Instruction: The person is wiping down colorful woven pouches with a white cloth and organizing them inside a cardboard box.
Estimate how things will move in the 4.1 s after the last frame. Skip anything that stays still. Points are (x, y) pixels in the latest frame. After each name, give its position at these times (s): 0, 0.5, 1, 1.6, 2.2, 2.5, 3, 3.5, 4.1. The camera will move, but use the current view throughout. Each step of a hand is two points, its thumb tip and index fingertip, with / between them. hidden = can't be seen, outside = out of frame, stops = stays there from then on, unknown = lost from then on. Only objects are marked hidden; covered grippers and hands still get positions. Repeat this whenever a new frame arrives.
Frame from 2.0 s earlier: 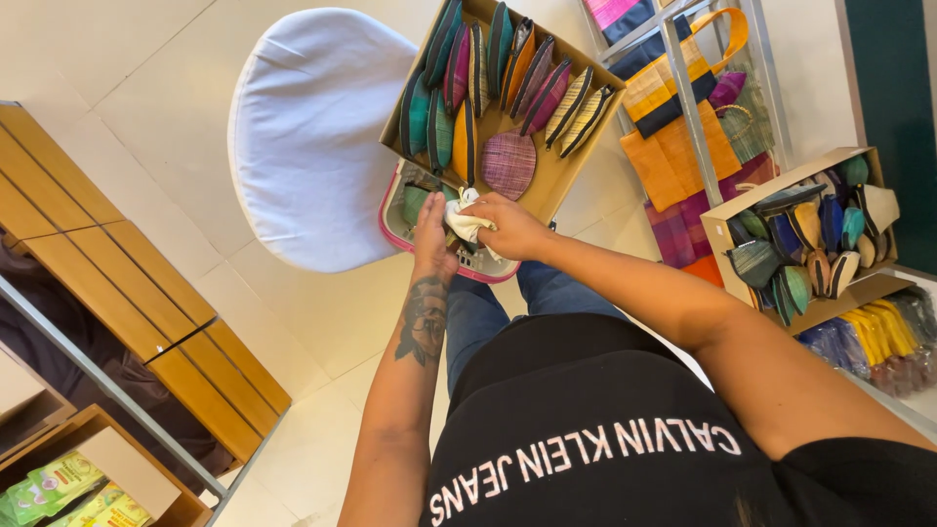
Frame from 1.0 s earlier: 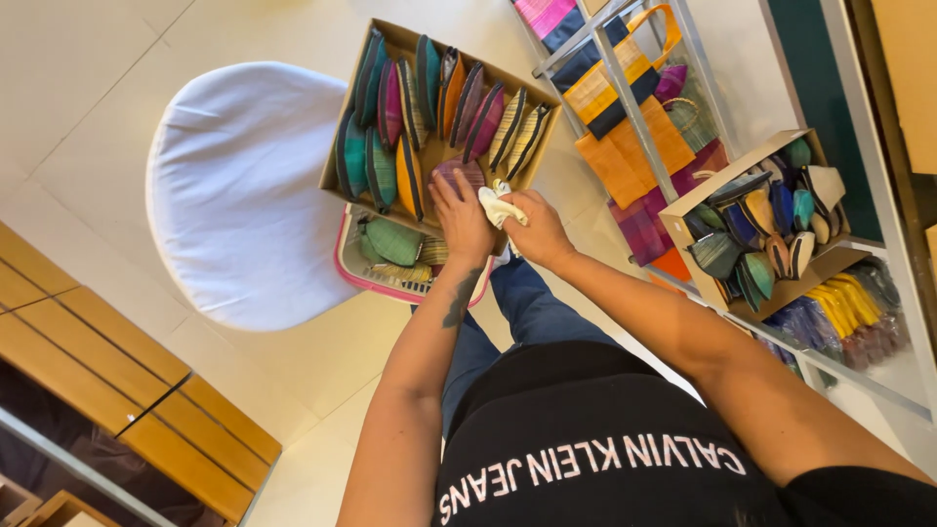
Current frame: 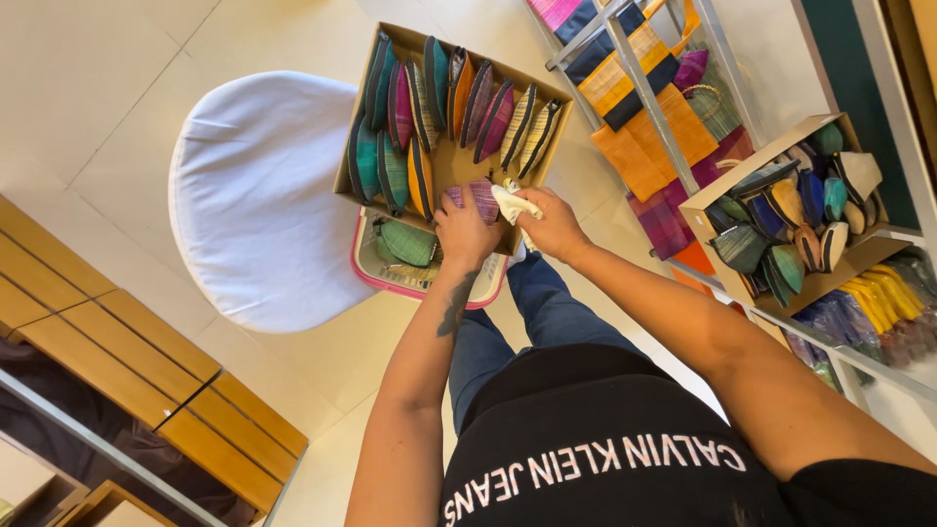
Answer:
white cloth: (512, 203) (502, 218) (500, 172) (475, 176) (448, 241) (353, 339) (329, 325) (306, 375) (364, 320)
purple plaid woven pouch: (474, 201) (467, 215) (446, 209) (450, 219) (422, 233) (363, 234) (349, 282) (366, 261) (350, 289)
left hand: (501, 225)/(465, 186) (490, 240)/(459, 205) (415, 211)/(433, 208) (411, 216)/(445, 227) (355, 233)/(393, 250) (302, 238)/(363, 210) (280, 268)/(346, 246) (274, 279)/(343, 243) (283, 287)/(339, 243)
right hand: (520, 218)/(511, 197) (509, 230)/(501, 209) (513, 205)/(492, 174) (495, 215)/(461, 200) (448, 275)/(435, 240) (382, 368)/(351, 355) (369, 354)/(323, 344) (353, 392)/(299, 405) (393, 318)/(348, 305)

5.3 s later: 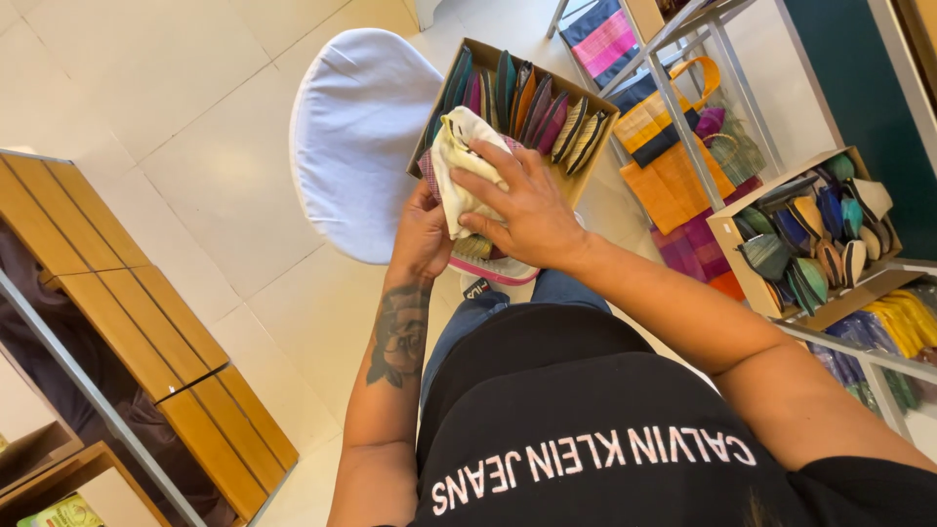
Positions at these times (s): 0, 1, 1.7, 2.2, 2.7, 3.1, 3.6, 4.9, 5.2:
white cloth: (464, 165) (496, 231) (510, 217) (555, 189) (539, 171) (512, 160) (520, 216) (490, 167) (550, 139)
purple plaid woven pouch: (432, 170) (446, 236) (453, 218) stops
orange woven pouch: hidden (484, 169) (484, 169) (486, 155) (477, 162) (473, 173) (485, 185) (522, 142) (505, 170)
left hand: (464, 194)/(450, 177) (437, 237)/(428, 227) (486, 207)/(479, 196) (492, 187)/(475, 185) (457, 185)/(448, 184) (470, 188)/(465, 188) (454, 200)/(450, 200) (468, 182)/(473, 174) (461, 180)/(459, 168)
right hand: (460, 220)/(447, 173) (507, 230)/(491, 214) (520, 217)/(513, 196) (562, 182)/(552, 169) (547, 166)/(535, 150) (531, 179)/(505, 157) (517, 231)/(516, 211) (505, 194)/(480, 182) (555, 138)/(547, 122)

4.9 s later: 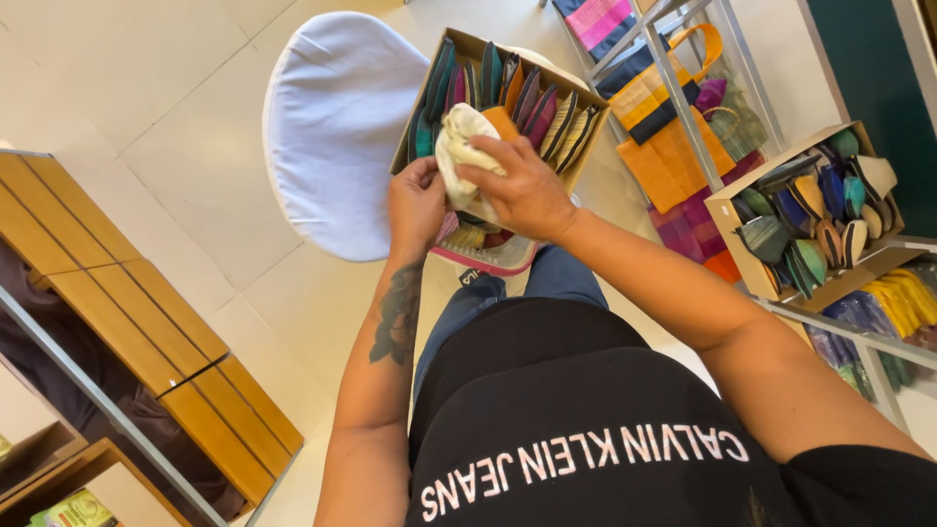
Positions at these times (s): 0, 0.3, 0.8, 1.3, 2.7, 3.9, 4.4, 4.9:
white cloth: (464, 154) (528, 121) (475, 161) (442, 185) (509, 208) (500, 155) (536, 125) (456, 186)
orange woven pouch: (498, 126) (478, 157) (435, 210) (413, 210) (490, 230) (509, 255) stops
green striped woven pouch: (440, 140) (440, 140) (440, 140) (440, 140) (440, 140) (433, 158) (482, 167) (423, 164)
left hand: (445, 168)/(450, 159) (435, 168)/(433, 155) (399, 174)/(434, 134) (390, 172)/(429, 155) (465, 222)/(470, 211) (411, 180)/(408, 173) (442, 189)/(443, 171) (395, 150)/(453, 140)
right hand: (481, 182)/(454, 171) (533, 120)/(525, 103) (488, 178)/(472, 158) (461, 218)/(437, 192) (509, 209)/(504, 192) (507, 171)/(495, 145) (539, 125)/(528, 112) (455, 232)/(439, 180)

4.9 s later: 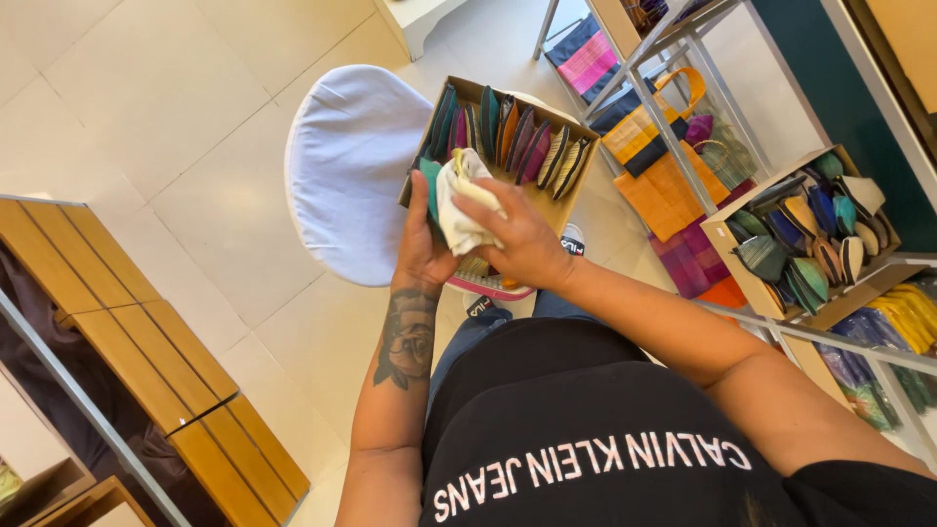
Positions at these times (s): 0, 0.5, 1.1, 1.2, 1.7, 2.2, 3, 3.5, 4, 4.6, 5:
white cloth: (466, 201) (468, 184) (448, 190) (454, 185) (447, 184) (475, 149) (479, 151) (520, 160) (462, 211) (472, 164) (469, 155)
green striped woven pouch: (433, 187) (434, 209) (430, 221) (444, 224) (427, 209) (459, 210) (453, 195) (471, 200) (435, 207) (446, 196) (446, 196)
left hand: (409, 171)/(462, 164) (400, 173)/(452, 176) (408, 164)/(455, 168) (412, 167)/(459, 175) (405, 151)/(448, 149) (445, 169)/(466, 166) (459, 186)/(460, 160) (458, 207)/(461, 175) (413, 163)/(460, 157) (413, 153)/(458, 147) (419, 160)/(455, 152)
right hand: (465, 245)/(450, 194) (483, 224)/(461, 188) (469, 219)/(432, 189) (482, 210)/(441, 185) (477, 222)/(442, 202) (498, 182)/(464, 150) (501, 179)/(469, 158) (511, 175)/(499, 131) (486, 235)/(454, 217) (499, 192)/(466, 167) (490, 188)/(456, 163)

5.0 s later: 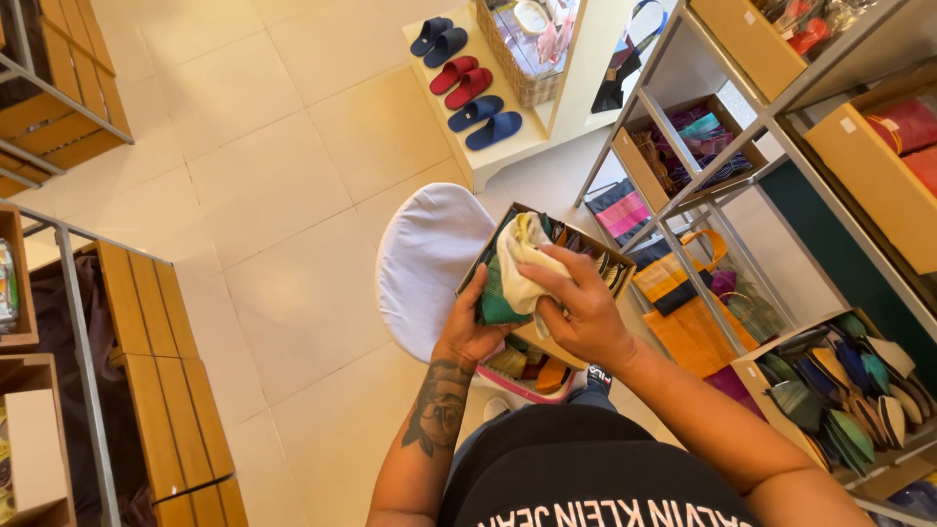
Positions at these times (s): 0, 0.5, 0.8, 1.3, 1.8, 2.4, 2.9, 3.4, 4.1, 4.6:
white cloth: (527, 263) (556, 282) (575, 275) (532, 277) (538, 259) (539, 314) (547, 334) (549, 324) (551, 304) (545, 272)
green striped woven pouch: (499, 294) (523, 318) (524, 290) (500, 290) (493, 278) (493, 328) (506, 351) (510, 359) stops
teal and gray woven pouch: (493, 258) (493, 258) (493, 258) (493, 258) (493, 258) (493, 258) (493, 258) (493, 258) (505, 240) (512, 218)
left hand: (478, 265)/(507, 265) (513, 304)/(530, 282) (486, 285)/(514, 258) (524, 305)/(518, 283) (503, 289)/(495, 270) (494, 330)/(486, 310) (506, 363)/(496, 338) (484, 314)/(476, 307) (477, 302)/(468, 302) (457, 277)/(451, 273)
right hand: (539, 292)/(516, 267) (553, 294)/(541, 263) (571, 280)/(558, 257) (555, 301)/(528, 277) (551, 284)/(531, 258) (544, 319)/(533, 300) (548, 338)/(542, 320) (552, 329)/(545, 313) (550, 309)/(546, 293) (549, 283)/(542, 265)

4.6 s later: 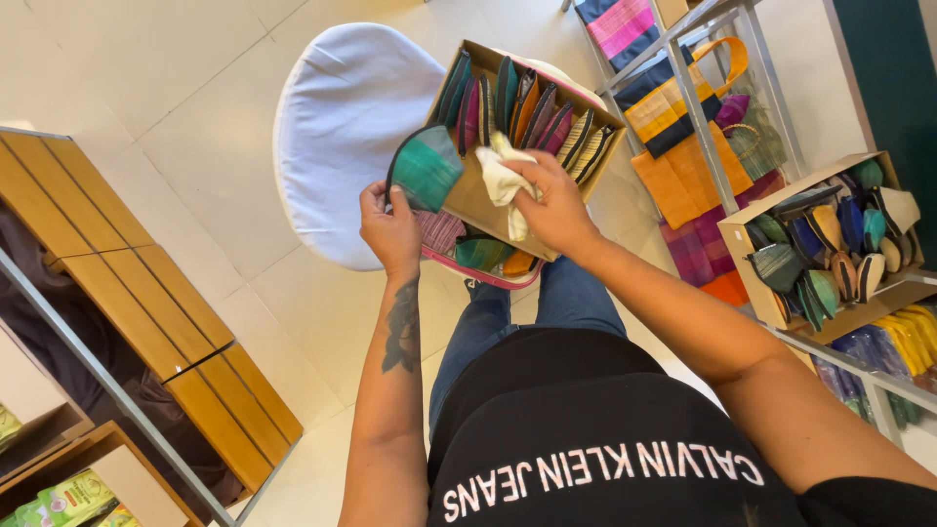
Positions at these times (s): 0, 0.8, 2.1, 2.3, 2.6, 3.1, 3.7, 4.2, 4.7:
white cloth: (504, 176) (538, 153) (428, 203) (432, 202) (427, 221) (425, 231) (436, 199) (478, 231) (475, 244)
teal and gray woven pouch: (426, 168) (472, 188) (412, 227) (415, 229) (414, 225) (419, 237) (424, 232) (464, 239) (425, 225)
left hand: (395, 187)/(387, 182) (420, 191)/(417, 180) (378, 176)/(429, 157) (385, 174)/(432, 160) (377, 180)/(428, 165) (390, 183)/(438, 166) (392, 170)/(442, 150) (453, 214)/(467, 209) (439, 201)/(406, 208)
right hand: (509, 190)/(499, 166) (528, 155)/(530, 135) (457, 229)/(414, 213) (463, 229)/(421, 210) (459, 254)/(417, 229) (453, 258)/(407, 244) (462, 225)/(417, 211) (494, 243)/(470, 225) (486, 254)/(470, 237)

